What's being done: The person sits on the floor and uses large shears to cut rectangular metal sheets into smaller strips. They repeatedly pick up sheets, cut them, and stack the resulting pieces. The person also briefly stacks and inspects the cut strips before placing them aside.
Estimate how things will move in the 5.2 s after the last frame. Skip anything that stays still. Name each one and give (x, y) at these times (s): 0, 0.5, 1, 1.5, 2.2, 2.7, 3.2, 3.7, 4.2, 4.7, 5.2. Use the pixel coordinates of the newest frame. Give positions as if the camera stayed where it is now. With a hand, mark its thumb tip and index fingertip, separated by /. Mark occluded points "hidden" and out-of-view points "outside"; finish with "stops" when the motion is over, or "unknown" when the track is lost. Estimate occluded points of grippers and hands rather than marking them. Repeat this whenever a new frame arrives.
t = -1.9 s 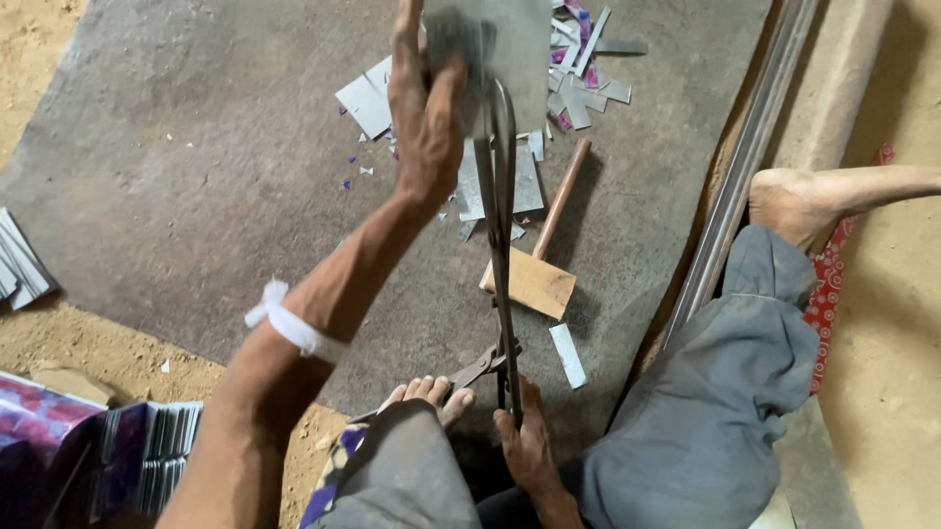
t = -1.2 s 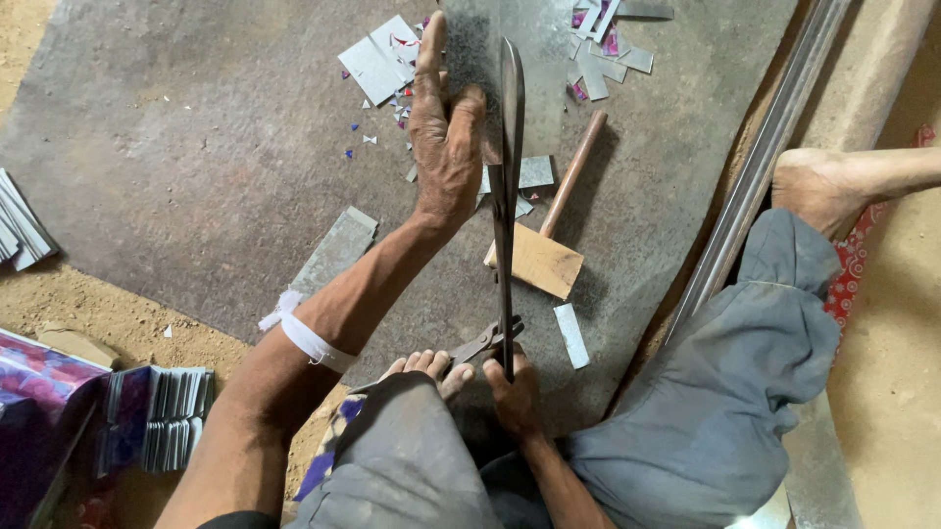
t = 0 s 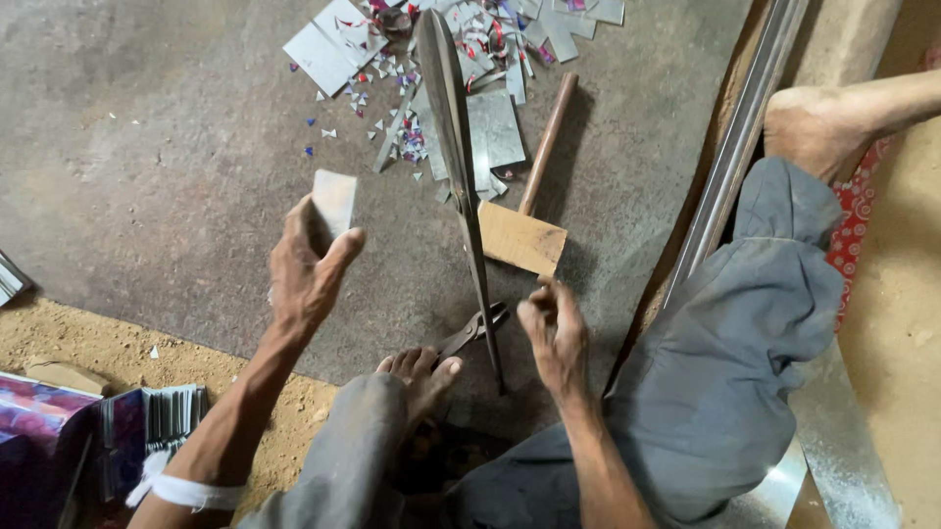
large metal shears: (466, 203) (466, 203) (466, 203) (466, 203) (466, 203) (442, 182) (440, 167) (448, 177) (457, 175) (433, 199) (433, 199)
metal template strip: (332, 206) (264, 241) (314, 250) (455, 193) outside outside (361, 15) (379, 51) (388, 110) (278, 253) (274, 250)
small rectangular metal sheet: (496, 129) (503, 145) (482, 134) (489, 210) outside outside (382, 11) (397, 47) (396, 114) (285, 256) (279, 267)
left hand: (357, 231)/(309, 195) (297, 257)/(262, 246) (330, 267)/(316, 255) (462, 244)/(430, 158) (321, 4)/outside (350, 14)/outside (370, 41)/outside (381, 82)/(335, 14) (385, 129)/(343, 55) (291, 271)/(246, 234) (290, 268)/(275, 255)
right hand: (524, 306)/(537, 281) (455, 194)/(485, 159) (469, 177)/(478, 159) (511, 264)/(510, 246) (467, 324)/(502, 290) (459, 364)/(478, 329) (455, 349)/(464, 324) (461, 348)/(467, 329) (461, 330)/(465, 339) (483, 171)/(511, 135) (480, 102)/(485, 98)

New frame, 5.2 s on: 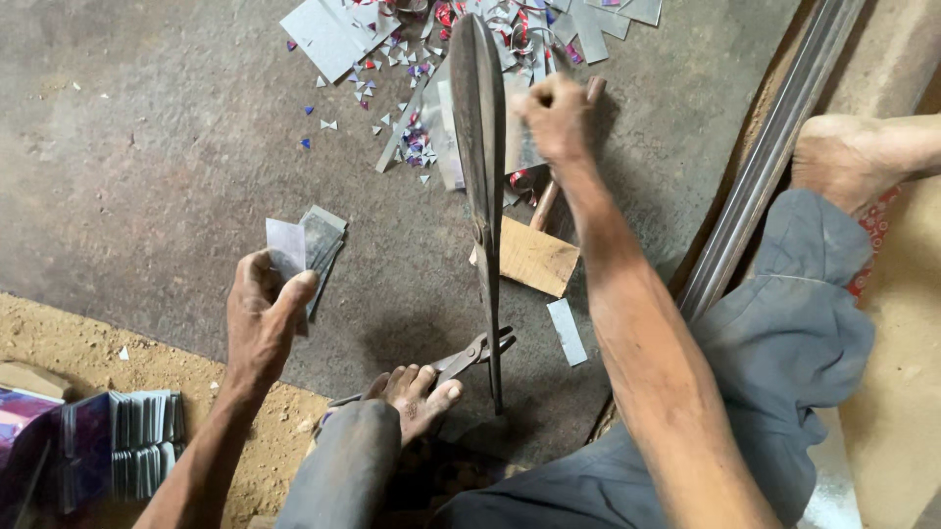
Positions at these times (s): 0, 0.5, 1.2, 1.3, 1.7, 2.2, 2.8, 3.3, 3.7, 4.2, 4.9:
large metal shears: (487, 228) (487, 228) (487, 228) (487, 228) (487, 228) (487, 228) (481, 224) (480, 235) (497, 253) stops
metal template strip: (287, 257) (405, 291) (489, 333) (486, 333) (361, 297) (363, 312) (391, 386) (375, 365) (363, 350) (403, 331) (381, 322)
small shiny metal strip: (566, 331) (566, 331) (566, 331) (566, 331) (566, 331) (566, 331) (566, 331) (566, 331) (566, 331) (564, 314) (810, 412)
left hand: (306, 279)/(287, 260) (399, 294)/(404, 276) (487, 349)/(466, 262) (482, 349)/(466, 264) (355, 299)/(352, 254) (355, 314)/(358, 317) (459, 390)/(466, 385) (441, 393)/(465, 372) (356, 343)/(362, 355) (390, 324)/(394, 332) (436, 401)/(462, 384)
right hand: (522, 101)/(527, 97) (670, 309)/(696, 265) (537, 428)/(545, 393) (533, 431)/(536, 399) (603, 428)/(576, 411) (627, 307)/(643, 262) (487, 327)/(488, 329) (482, 337)/(485, 334) (530, 351)/(547, 318) (563, 330)/(572, 331) (789, 494)/(797, 478)

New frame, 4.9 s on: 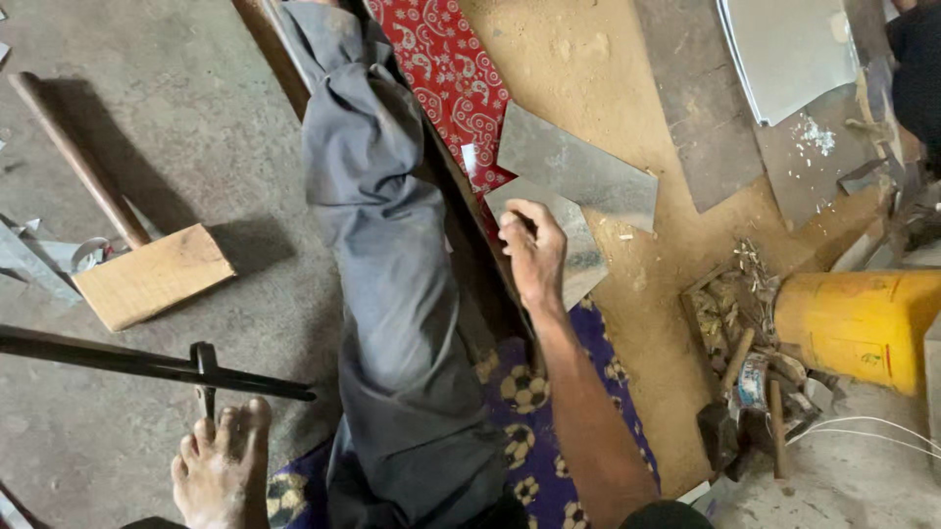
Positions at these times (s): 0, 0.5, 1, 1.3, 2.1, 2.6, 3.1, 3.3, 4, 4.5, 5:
large metal shears: (73, 351) (73, 351) (73, 351) (73, 351) (73, 351) (73, 351) (73, 351) (73, 351) (86, 264) (50, 282) (60, 296)
metal template strip: (68, 468) (58, 476) (80, 455) (106, 440) (285, 338) (283, 356) (247, 340) (227, 339) outside outside outside
long galvanized metal sheet: (576, 165) (578, 166) (498, 206) (425, 286) (415, 290) (424, 294) (397, 291) (348, 291) outside outside outside
left hand: (253, 446)/(259, 410) (254, 446)/(257, 404) (259, 437)/(250, 416) (70, 463)/(85, 448) (257, 339)/(254, 320) (259, 350)/(247, 313) (252, 338)/(199, 297) (213, 347)/(157, 293) unknown
right hand: (508, 224)/(510, 207) (495, 170)/(520, 144) (528, 244)/(529, 234) (299, 386)/(295, 343) (317, 300)/(307, 260) (279, 319)/(265, 291) (243, 308)/(229, 280) (217, 294)/(197, 237) (273, 365)/(267, 349) (283, 394)/(263, 376) (287, 390)/(270, 350)

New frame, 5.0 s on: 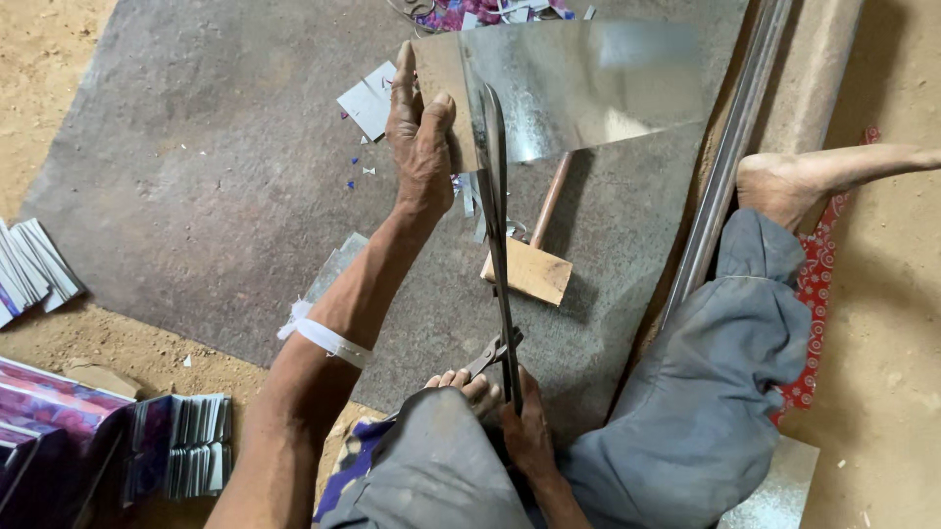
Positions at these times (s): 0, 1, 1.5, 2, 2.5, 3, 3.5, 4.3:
large metal shears: (498, 247) (495, 230) (499, 238) (498, 227) (524, 205) (524, 205) (524, 205) (502, 231)
metal template strip: (447, 100) (463, 117) (467, 165) (457, 174) (336, 275) (374, 289) (527, 246) (452, 32)
long galvanized metal sheet: (570, 88) (581, 100) (613, 142) (575, 128) (575, 128) (748, 135) (766, 270) (596, 14)
cut metal strip: hidden hidden hidden (461, 178) (338, 278) (352, 277) stops
left hand: (446, 106)/(409, 50) (461, 105)/(423, 51) (467, 166)/(433, 116) (456, 169)/(422, 118) (357, 287)/(316, 259) (393, 281)/(383, 267) (554, 254)/(523, 202) outside
right hand: (507, 403)/(518, 367) (494, 374)/(496, 370) (504, 392)/(502, 379) (492, 374)/(497, 365) (593, 163)/(590, 170) (792, 174)/(764, 153) (694, 315)/(708, 296) (506, 385)/(514, 356)

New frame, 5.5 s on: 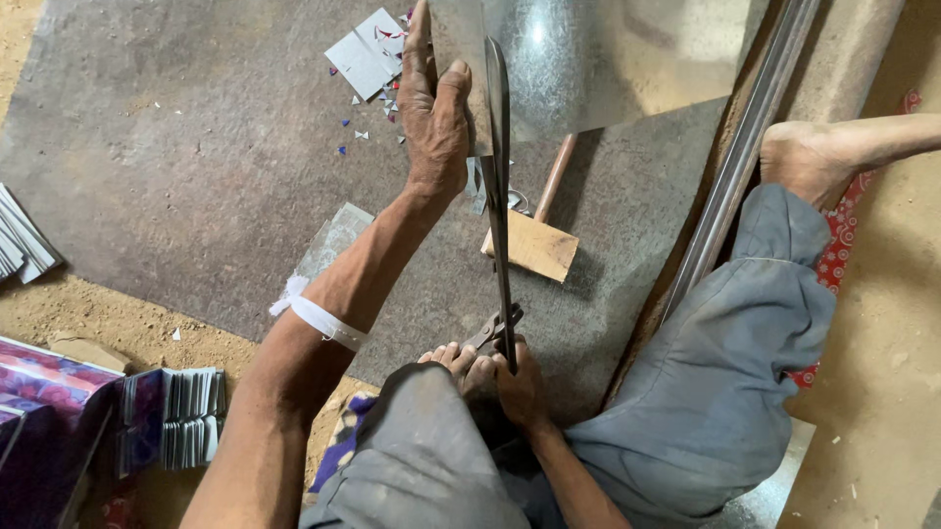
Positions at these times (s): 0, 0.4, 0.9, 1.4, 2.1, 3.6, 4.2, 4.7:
metal template strip: (462, 81) (458, 70) (463, 123) (362, 206) (357, 263) (417, 166) outside (465, 74)
long galvanized metal sheet: (606, 59) (584, 49) (606, 95) (562, 97) (672, 92) (631, 104) outside (599, 62)
cut metal strip: hidden hidden hidden (373, 209) (370, 222) (323, 263) stops
left hand: (458, 72)/(420, 8) (459, 80)/(420, 10) (459, 130)/(424, 71) (380, 223)/(345, 188) (362, 241)/(372, 225) (404, 157)/(368, 103) outside (452, 71)/(424, 10)
right hand: (500, 357)/(500, 348) (498, 356)/(499, 345) (491, 349)/(491, 350) (545, 320)/(547, 299) (755, 101)/(743, 104) outside/(784, 499) (507, 363)/(508, 345) (507, 385)/(513, 353)

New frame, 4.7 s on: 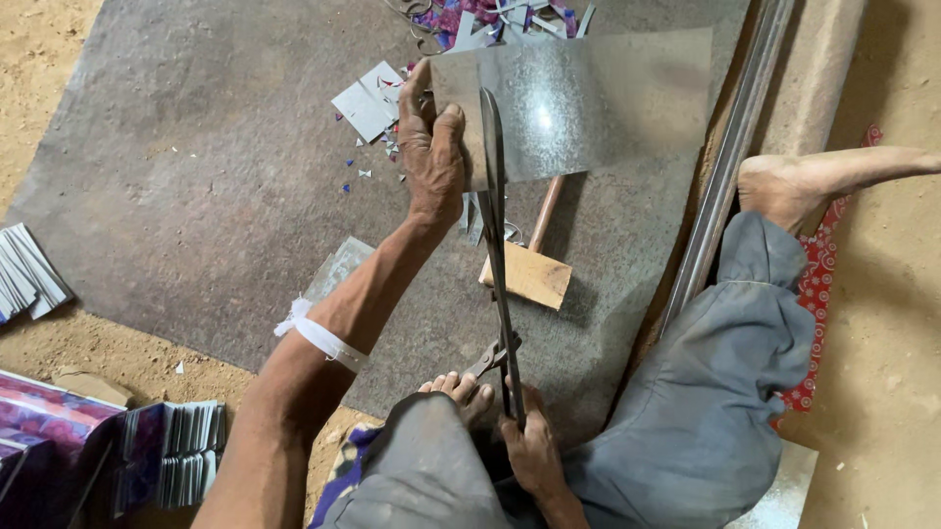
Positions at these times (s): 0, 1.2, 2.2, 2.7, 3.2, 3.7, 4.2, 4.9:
metal template strip: (460, 118) (465, 166) (327, 269) (493, 213) (492, 223) (489, 271) (433, 9) (460, 113)
long galvanized metal sheet: (581, 106) (600, 143) (536, 135) (660, 198) (586, 295) (567, 319) outside (576, 102)
left hand: (449, 115)/(423, 63) (459, 169)/(437, 126) (352, 285)/(301, 254) (528, 254)/(500, 147) (511, 250)/(473, 167) (480, 281)/(474, 215) outside (452, 118)/(422, 60)
right hand: (507, 414)/(512, 381) (498, 381)/(498, 376) (586, 131)/(581, 141) (717, 137)/(727, 104) (527, 220)/(525, 188) (524, 251)/(524, 231) (515, 383)/(537, 339) (505, 407)/(514, 370)

